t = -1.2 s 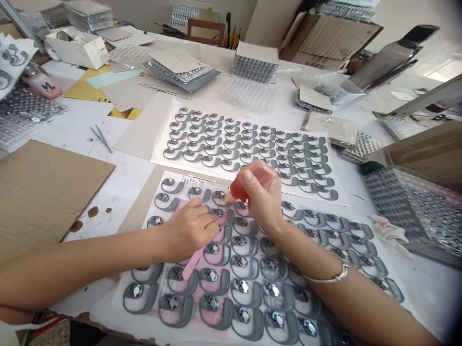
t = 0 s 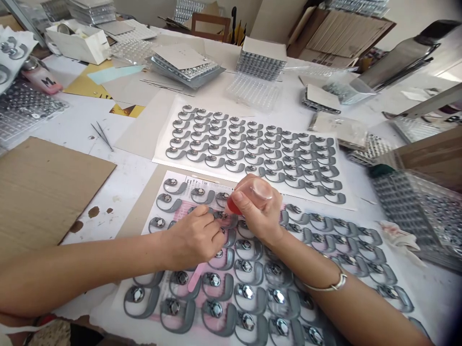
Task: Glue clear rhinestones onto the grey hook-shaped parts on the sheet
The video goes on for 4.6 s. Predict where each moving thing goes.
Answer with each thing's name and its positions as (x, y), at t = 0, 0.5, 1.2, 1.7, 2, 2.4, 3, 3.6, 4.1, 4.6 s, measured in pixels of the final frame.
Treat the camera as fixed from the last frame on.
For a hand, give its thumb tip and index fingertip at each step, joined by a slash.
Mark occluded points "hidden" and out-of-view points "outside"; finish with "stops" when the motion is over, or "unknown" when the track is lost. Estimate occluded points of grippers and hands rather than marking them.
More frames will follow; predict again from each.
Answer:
red glue squeeze bottle: (247, 197) (248, 198) (249, 199) (254, 197) (252, 197) (252, 198) (254, 203) (253, 208) stops
pink tweezers: (199, 270) (198, 270) (198, 271) (199, 270) (198, 269) (198, 270) (199, 261) (197, 253) (197, 237) (195, 230)
left hand: (222, 229)/(213, 239) (221, 230)/(213, 239) (221, 229)/(212, 239) (219, 230)/(211, 241) (220, 229)/(212, 240) (221, 231)/(213, 239) (221, 227)/(210, 238) (218, 226)/(207, 235) (222, 225)/(219, 227) (215, 221)/(216, 225)
right hand: (232, 191)/(237, 201) (233, 193)/(239, 202) (233, 194)/(239, 203) (240, 191)/(242, 199) (237, 191)/(241, 199) (236, 192)/(239, 200) (235, 197)/(241, 203) (232, 202)/(239, 208) stops

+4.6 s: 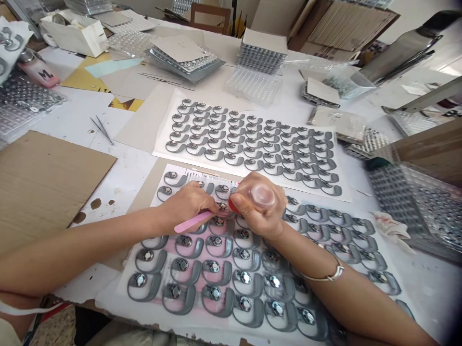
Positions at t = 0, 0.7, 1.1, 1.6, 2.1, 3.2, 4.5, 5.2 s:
red glue squeeze bottle: (250, 199) (248, 199) (263, 187) (270, 163) (264, 202) (246, 208) stops
pink tweezers: (196, 220) (194, 214) (194, 215) (187, 221) (192, 259) (191, 279) stops
left hand: (215, 212)/(215, 215) (216, 212)/(217, 215) (215, 212)/(214, 215) (211, 215)/(208, 217) (214, 233)/(208, 239) (214, 238)/(204, 247) stops
right hand: (233, 193)/(239, 200) (231, 193)/(236, 198) (259, 176)/(254, 187) (291, 136)/(274, 156) (263, 187)/(257, 200) (232, 201)/(234, 210) (243, 198)/(241, 206) (235, 200)/(235, 208)

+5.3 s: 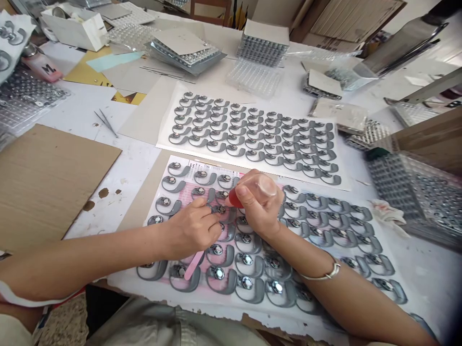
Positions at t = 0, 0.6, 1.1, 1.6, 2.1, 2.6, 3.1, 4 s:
red glue squeeze bottle: (250, 191) (252, 194) (255, 197) (254, 202) stops
pink tweezers: (197, 259) (197, 259) (197, 257) (196, 251) (195, 240) (192, 231) (192, 231) (191, 224)
left hand: (220, 223)/(208, 232) (219, 222)/(210, 231) (220, 222)/(210, 231) (219, 220)/(208, 230) (222, 221)/(215, 223) (217, 219)/(211, 221) (219, 220)/(209, 222) (216, 216)/(214, 219)
right hand: (237, 186)/(238, 194) (238, 188)/(239, 197) (238, 191)/(241, 198) (235, 196)/(242, 201) (236, 197)/(240, 203) (236, 198)/(242, 205) (236, 198)/(241, 204) (233, 199)/(237, 203)

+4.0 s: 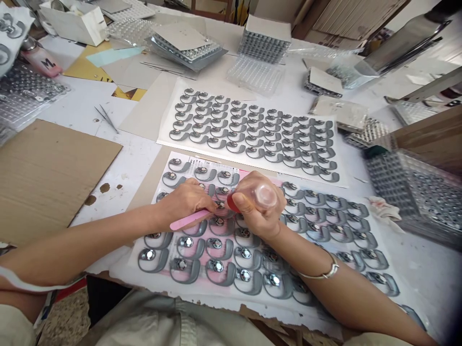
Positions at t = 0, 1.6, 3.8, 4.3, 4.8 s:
red glue squeeze bottle: (252, 198) outside outside outside outside
pink tweezers: (192, 218) (82, 230) (87, 219) (138, 228) (195, 248)
left hand: (216, 210)/(214, 214) (120, 217)/(112, 203) (123, 214)/(118, 206) (176, 216)/(174, 210) (217, 230)/(218, 233)
right hand: (233, 193)/(237, 198) outside outside unknown

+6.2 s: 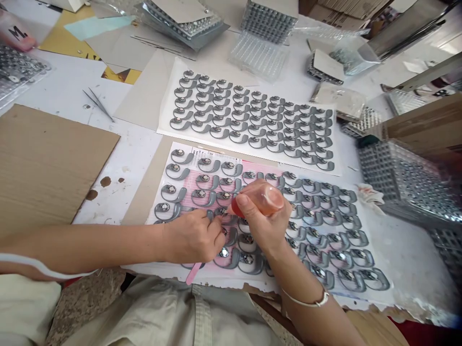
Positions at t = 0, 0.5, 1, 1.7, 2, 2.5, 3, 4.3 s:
red glue squeeze bottle: (258, 201) (257, 201) (258, 200) (259, 201) (260, 202) (265, 202) (261, 202) (262, 212)
pink tweezers: (196, 266) (197, 266) (196, 266) (196, 266) (196, 266) (196, 265) (196, 265) (196, 243)
left hand: (219, 231)/(214, 233) (218, 231)/(213, 234) (218, 231)/(213, 232) (218, 231)/(214, 234) (219, 231)/(213, 234) (218, 230)/(214, 232) (217, 230)/(215, 232) (216, 222)/(209, 225)
right hand: (236, 194)/(242, 203) (237, 193)/(242, 202) (238, 192)/(242, 202) (239, 192)/(244, 202) (241, 193)/(246, 203) (245, 192)/(249, 203) (241, 193)/(245, 203) (240, 201)/(247, 212)

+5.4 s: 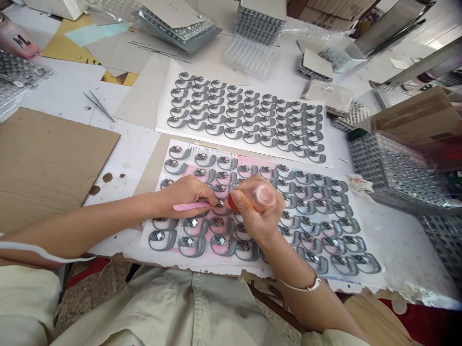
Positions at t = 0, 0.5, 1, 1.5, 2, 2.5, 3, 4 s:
red glue squeeze bottle: (253, 198) (253, 198) (256, 195) (368, 180) (368, 199) (270, 209) (255, 212) (256, 214)
pink tweezers: (193, 206) (193, 205) (192, 205) (191, 208) (195, 248) (189, 263) (191, 278) (190, 280)
left hand: (211, 207)/(214, 209) (210, 206)/(214, 208) (212, 207)/(214, 209) (212, 211)/(213, 210) (218, 233)/(220, 233) (211, 237)/(208, 238) (213, 243)/(207, 245) (213, 243)/(204, 248)
right hand: (234, 190)/(239, 200) (233, 190)/(239, 199) (235, 189)/(241, 200) (402, 161)/(348, 174) (392, 190)/(337, 188) (263, 202)/(256, 201) (236, 207)/(239, 211) (238, 207)/(239, 213)

